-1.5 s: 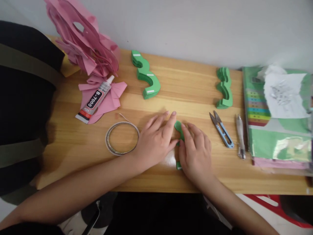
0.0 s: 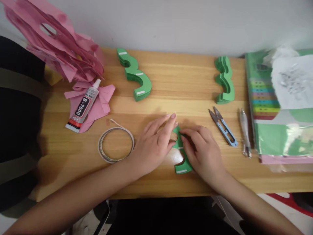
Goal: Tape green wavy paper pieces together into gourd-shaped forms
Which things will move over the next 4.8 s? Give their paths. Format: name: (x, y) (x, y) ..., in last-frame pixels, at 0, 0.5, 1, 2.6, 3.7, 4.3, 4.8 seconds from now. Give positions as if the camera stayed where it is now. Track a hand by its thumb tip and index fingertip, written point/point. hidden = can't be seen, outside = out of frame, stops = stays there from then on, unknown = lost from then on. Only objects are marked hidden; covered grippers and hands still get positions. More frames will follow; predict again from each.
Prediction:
green wavy paper stack: (179, 146) (178, 143) (189, 155) (182, 147) (185, 158) (182, 160) (180, 160)
short white tape strip: (174, 116) (172, 114) (184, 130) (182, 125) (184, 129) (166, 168) (170, 171)
left hand: (173, 139)/(179, 115) (174, 140)/(178, 113) (177, 147)/(183, 137) (176, 144)/(186, 129) (172, 142)/(191, 128) (164, 185)/(172, 176) (163, 181)/(175, 183)
right hand: (184, 137)/(179, 132) (182, 140)/(176, 131) (199, 141)/(194, 139) (186, 155)/(185, 153) unknown

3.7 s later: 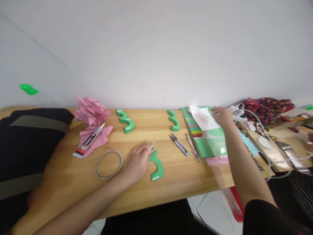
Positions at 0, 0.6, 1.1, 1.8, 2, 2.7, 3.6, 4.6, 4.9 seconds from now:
green wavy paper stack: (156, 160) (154, 160) (153, 160) (150, 162) (149, 164) (149, 164) (149, 166) (159, 159) (158, 158)
short white tape strip: (154, 143) (144, 167) (147, 169) (149, 172) (150, 173) (153, 177) (156, 179) (155, 156) (140, 157)
left hand: (148, 154)/(156, 141) (145, 188)/(146, 167) (144, 186)/(147, 169) (145, 189)/(149, 173) (144, 189)/(150, 175) (146, 192)/(152, 178) (152, 193)/(157, 175) (156, 175)/(155, 156) (144, 168)/(141, 160)

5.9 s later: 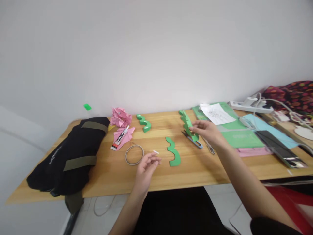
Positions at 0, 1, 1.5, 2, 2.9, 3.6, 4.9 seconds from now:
green wavy paper piece: (190, 130) (163, 157) (166, 155) (182, 145) (175, 149) stops
green wavy paper piece: (188, 125) (180, 127) stops
short white tape strip: (156, 152) (150, 142) (153, 139) (162, 146) (164, 146) (164, 146) (175, 171)
left hand: (159, 160)/(156, 154) (163, 149)/(151, 142) (164, 149)/(154, 140) (172, 167)/(162, 144) (171, 166)/(163, 143) (170, 166)/(163, 144) (172, 183)/(174, 170)
right hand: (186, 127)/(190, 127) (176, 148)/(176, 152) (169, 159)/(171, 158) (185, 150)/(189, 151) (178, 154)/(180, 152) stops

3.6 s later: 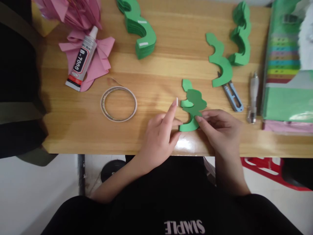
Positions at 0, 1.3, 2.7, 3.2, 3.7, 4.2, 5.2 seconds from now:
green wavy paper piece: (193, 110) (192, 110) (191, 105) stops
short white tape strip: (177, 101) (184, 141) (207, 154) (206, 154) (205, 150) (192, 117) (185, 107)
left hand: (178, 132)/(178, 98) (176, 154)/(183, 138) (187, 155)/(206, 147) (186, 156)/(206, 147) (185, 154)/(204, 145) (186, 140)/(189, 115) (182, 122)/(185, 108)
right hand: (196, 118)/(200, 116) (195, 119)/(198, 117) (191, 103)/(193, 103) (189, 102)/(190, 104) (189, 102)/(191, 104) (189, 103)/(191, 105) (196, 113)/(191, 104)

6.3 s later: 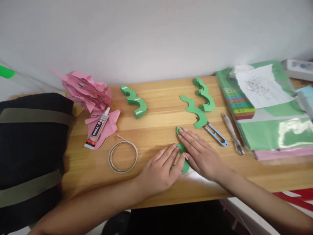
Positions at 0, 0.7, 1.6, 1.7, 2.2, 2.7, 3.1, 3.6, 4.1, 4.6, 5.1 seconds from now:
green wavy paper stack: (182, 149) (184, 151) (220, 208) (208, 192) (191, 177) (184, 179) (181, 175) (181, 175) (181, 170) (186, 179) (183, 171)
green wavy paper piece: (182, 149) (184, 151) (220, 208) (208, 192) (191, 177) (184, 179) (181, 175) (181, 175) (181, 170) (186, 179) (183, 171)
short white tape strip: (186, 156) (190, 159) outside outside (228, 234) (189, 208) (186, 208) (183, 202) (183, 200) (190, 213) (190, 213)
left hand: (181, 169)/(183, 156) (180, 168)/(185, 156) (192, 201)/(198, 180) (185, 187)/(188, 171) (183, 181)/(181, 172) (180, 192)/(183, 188) (178, 193)/(183, 192) (177, 194)/(184, 190) (179, 194)/(184, 187) (179, 197)/(184, 190) (140, 167)/(138, 161)
right hand: (183, 154)/(178, 136) (186, 145)/(177, 132) (214, 198)/(207, 186) (218, 192)/(212, 181) (206, 188)/(205, 186) (183, 179)/(188, 185) (182, 180)/(188, 186) (182, 179)/(185, 183) (180, 177)/(185, 183) (193, 179)/(199, 179) (187, 178)/(188, 163)

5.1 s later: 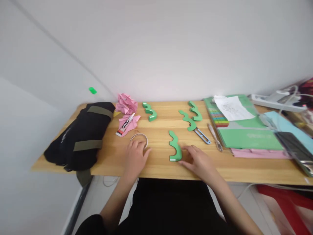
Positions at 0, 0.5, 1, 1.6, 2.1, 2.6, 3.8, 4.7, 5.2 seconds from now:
roll of double-sided tape: (139, 141) (163, 150) (169, 151) (169, 150) (172, 160) (176, 164) (174, 154) (179, 156) (180, 160)
blue thread snips: (201, 134) (201, 134) (201, 134) (200, 134) (205, 143) (192, 152) (186, 140) (196, 126) (195, 130)
short white tape strip: hidden hidden hidden hidden hidden (180, 144) (174, 129) (177, 125) (179, 126)
left hand: (149, 148)/(147, 145) (161, 163)/(160, 164) (167, 153)/(166, 138) (172, 146)/(173, 136) (178, 150)/(179, 135) (182, 157)/(186, 140) (179, 154)/(174, 125) (184, 147)/(176, 120) (187, 148)/(177, 123)
right hand: (180, 160)/(181, 152) (177, 144)/(173, 152) (164, 161)/(169, 168) (205, 139)/(202, 135) (208, 146)/(204, 151) (192, 153)/(192, 163) (175, 147)/(178, 149) (183, 133)/(184, 135) (187, 132)/(185, 133)

